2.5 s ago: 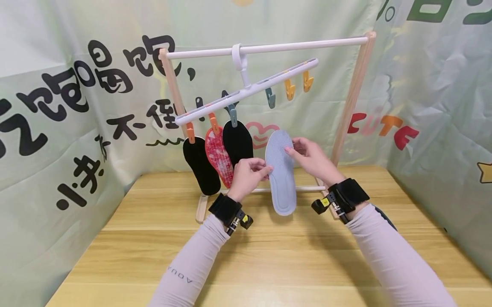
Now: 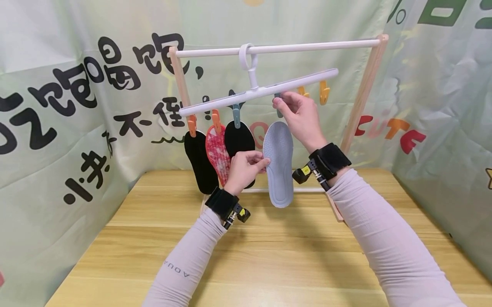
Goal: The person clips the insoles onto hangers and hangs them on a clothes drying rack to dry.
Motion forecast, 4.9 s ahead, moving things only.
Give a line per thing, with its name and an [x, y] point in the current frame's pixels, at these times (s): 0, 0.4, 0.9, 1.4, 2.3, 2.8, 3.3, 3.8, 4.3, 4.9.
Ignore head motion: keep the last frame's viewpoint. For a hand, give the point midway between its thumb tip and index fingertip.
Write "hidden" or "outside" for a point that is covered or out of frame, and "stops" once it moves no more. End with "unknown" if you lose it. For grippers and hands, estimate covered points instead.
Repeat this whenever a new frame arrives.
light blue-grey insole: [279, 165] [279, 164] [281, 163] [283, 161] [285, 158] [286, 157] [286, 157] [285, 156] [285, 152] [284, 151]
left hand: [273, 161] [273, 160] [274, 159] [277, 157] stops
right hand: [279, 98] [279, 97] [281, 98] [283, 97] [284, 99] [285, 100] [285, 100] [286, 102] [297, 107] [302, 117]

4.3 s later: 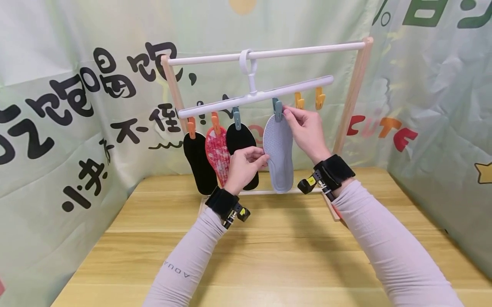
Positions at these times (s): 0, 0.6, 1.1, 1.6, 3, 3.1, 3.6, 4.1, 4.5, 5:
light blue-grey insole: [279, 153] [278, 153] [278, 151] [279, 146] [276, 139] stops
red patterned insole: hidden [353, 221] [353, 221] [353, 221] [353, 221] [353, 221] [353, 221] [353, 221] [363, 223] [363, 224]
left hand: [272, 156] [271, 155] [272, 157] [273, 162] [298, 183] [299, 184] [309, 193] [318, 199] [325, 202] [330, 206]
right hand: [288, 109] [294, 119] [298, 127] [301, 135] [324, 164] [327, 166] [335, 178] [339, 186] [340, 191] [344, 197]

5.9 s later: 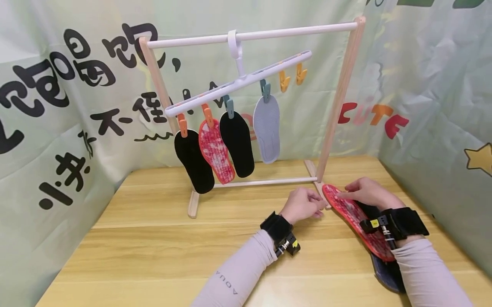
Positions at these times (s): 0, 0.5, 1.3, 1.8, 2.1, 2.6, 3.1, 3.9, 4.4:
red patterned insole: [357, 222] [357, 222] [356, 224] [354, 226] [353, 226] [350, 225] [346, 222] [341, 218] [337, 214]
left hand: [332, 206] [335, 210] [339, 215] [338, 215] [337, 215] [333, 212] [329, 209] [327, 204] [323, 199]
right hand: [347, 193] [348, 200] [345, 202] [342, 204] [342, 203] [339, 200] [337, 196] [336, 190] [336, 188]

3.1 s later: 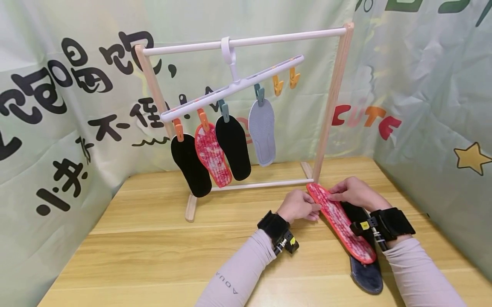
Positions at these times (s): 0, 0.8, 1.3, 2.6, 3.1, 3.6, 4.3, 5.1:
red patterned insole: [341, 223] [336, 218] [332, 215] [322, 204] [319, 199] [316, 199] [302, 189] [288, 177]
left hand: [325, 210] [322, 204] [319, 199] [315, 190] [314, 189] [311, 187] [300, 180] [286, 167]
right hand: [333, 197] [331, 191] [331, 189] [328, 182] [327, 178] [325, 178] [315, 171] [299, 144]

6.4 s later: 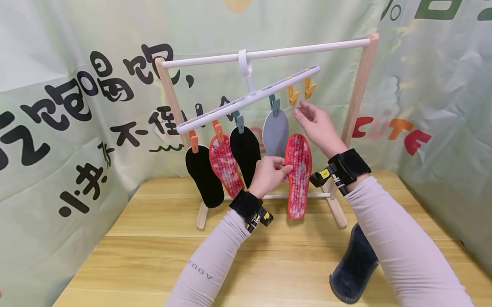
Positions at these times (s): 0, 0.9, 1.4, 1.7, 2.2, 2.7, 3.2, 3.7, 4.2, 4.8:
red patterned insole: [298, 176] [298, 175] [299, 175] [298, 174] [296, 172] [297, 170] [296, 166] [296, 163] stops
left hand: [296, 167] [297, 166] [298, 166] [297, 165] [294, 164] [294, 162] [294, 159] [294, 156] stops
right hand: [302, 106] [297, 97] [303, 92] [303, 91] [301, 95] [301, 100] stops

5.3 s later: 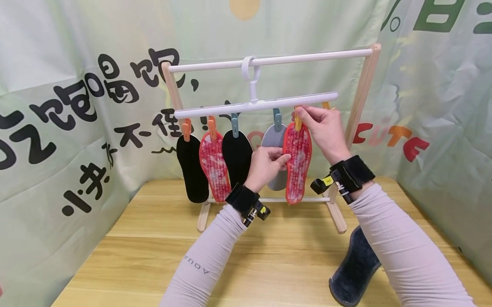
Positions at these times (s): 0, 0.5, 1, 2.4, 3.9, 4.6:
red patterned insole: [297, 163] [295, 160] [297, 158] [295, 146] stops
left hand: [295, 155] [293, 155] [293, 157] [309, 185] [349, 238] [353, 247]
right hand: [301, 108] [303, 111] [308, 121] [346, 182] [389, 249] [388, 256]

